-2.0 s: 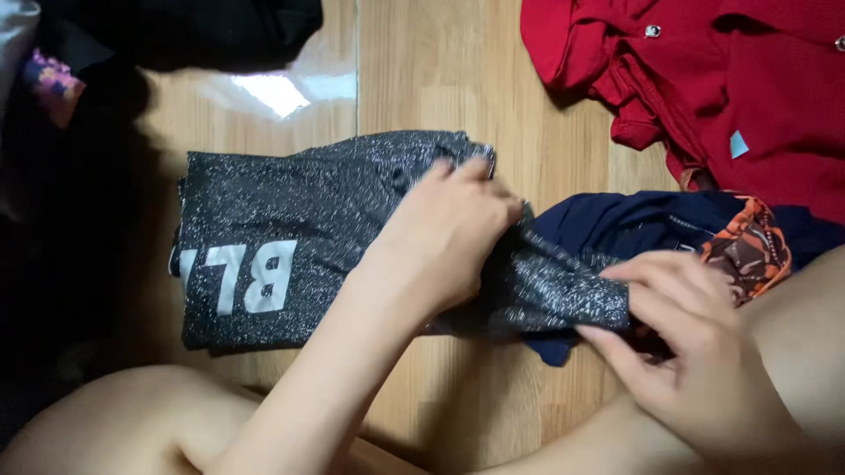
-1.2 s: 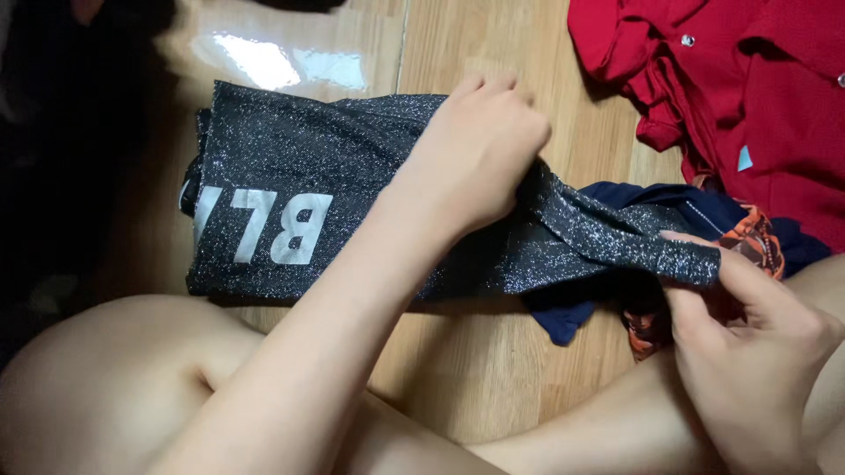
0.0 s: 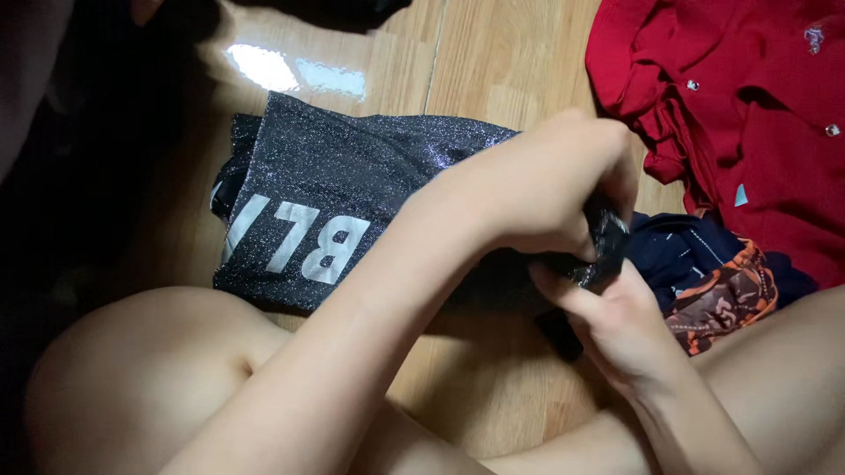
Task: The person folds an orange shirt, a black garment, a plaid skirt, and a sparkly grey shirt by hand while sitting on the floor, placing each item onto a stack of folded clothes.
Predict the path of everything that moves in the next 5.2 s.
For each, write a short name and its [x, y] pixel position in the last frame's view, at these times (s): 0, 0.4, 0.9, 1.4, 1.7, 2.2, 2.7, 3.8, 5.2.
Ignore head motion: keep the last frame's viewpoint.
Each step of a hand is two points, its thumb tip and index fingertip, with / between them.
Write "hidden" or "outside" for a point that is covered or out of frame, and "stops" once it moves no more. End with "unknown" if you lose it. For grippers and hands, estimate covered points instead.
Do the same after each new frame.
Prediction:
sparkly grey shirt with white letters: [403, 208] [408, 220] [404, 222] [405, 215] [448, 249] [478, 271] [484, 280] [471, 244] [442, 241]
left hand: [578, 247]/[616, 228] [510, 274]/[512, 182] [465, 242]/[464, 162] [357, 172]/[287, 97] [382, 226]/[352, 168] [381, 220]/[340, 206] [367, 245]/[344, 247] [351, 205]/[318, 195] [312, 261]/[275, 252]
right hand: [535, 279]/[540, 226] [535, 249]/[517, 207] [555, 219]/[543, 182] [509, 227]/[505, 225] [556, 251]/[560, 263] [580, 258]/[578, 264] [573, 250]/[584, 264] [598, 166]/[601, 150] [562, 254]/[562, 232]

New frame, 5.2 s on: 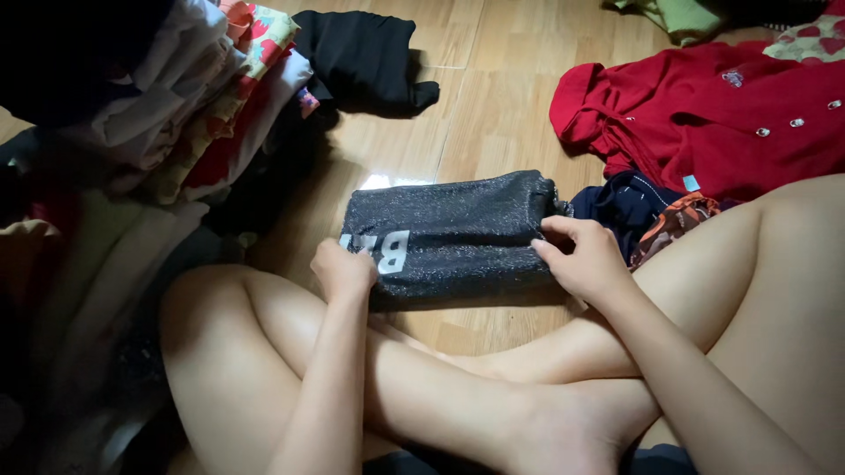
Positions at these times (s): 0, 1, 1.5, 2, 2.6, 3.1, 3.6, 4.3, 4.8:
sparkly grey shirt with white letters: [449, 237] [432, 237] stops
left hand: [364, 254]/[343, 249] [527, 281]/[492, 213] [500, 263]/[512, 238] [508, 269]/[527, 228] [520, 272]/[515, 222] [503, 246]/[497, 239] [507, 248]/[507, 236] [524, 275]/[526, 266] [364, 273]/[330, 255]
right hand: [537, 243]/[537, 228] [542, 244]/[543, 245] [534, 238]/[540, 241] [528, 262]/[524, 265] [529, 238]/[541, 234] [522, 236]/[522, 226] [516, 260]/[515, 261] [516, 241]/[534, 247] [476, 290]/[471, 246]

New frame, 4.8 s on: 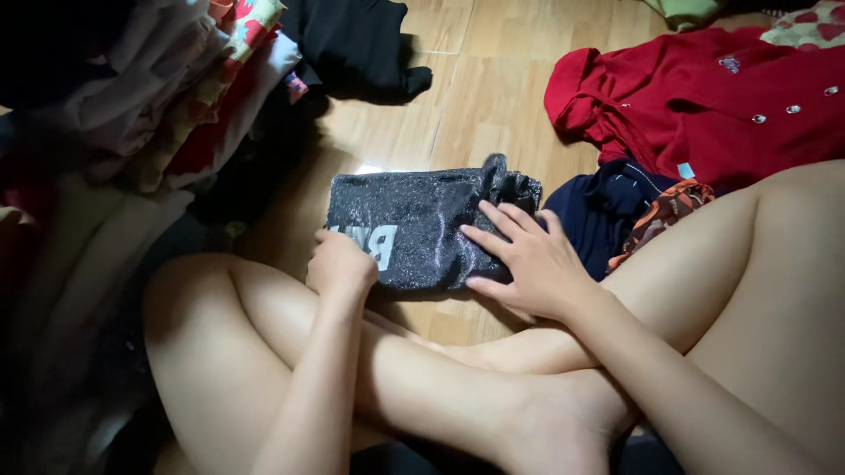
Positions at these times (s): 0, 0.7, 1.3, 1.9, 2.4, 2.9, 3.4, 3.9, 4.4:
sparkly grey shirt with white letters: [429, 230] [432, 229] [431, 228] [427, 229] [396, 212] [355, 196] [354, 201] [421, 207] [434, 208]
left hand: [358, 261]/[324, 243] [463, 260]/[434, 195] [456, 222]/[446, 181] [420, 231]/[439, 196] [445, 222]/[416, 180] [384, 197]/[332, 173] [403, 235]/[374, 179] [456, 249]/[478, 223] [394, 247]/[354, 247]
right hand: [472, 278]/[468, 233] [479, 264]/[470, 222] [480, 269]/[471, 227] [489, 273]/[497, 248] [487, 266]/[502, 261] [492, 263]/[505, 262] [493, 267]/[505, 267] [495, 217]/[516, 221] [497, 200]/[518, 203]

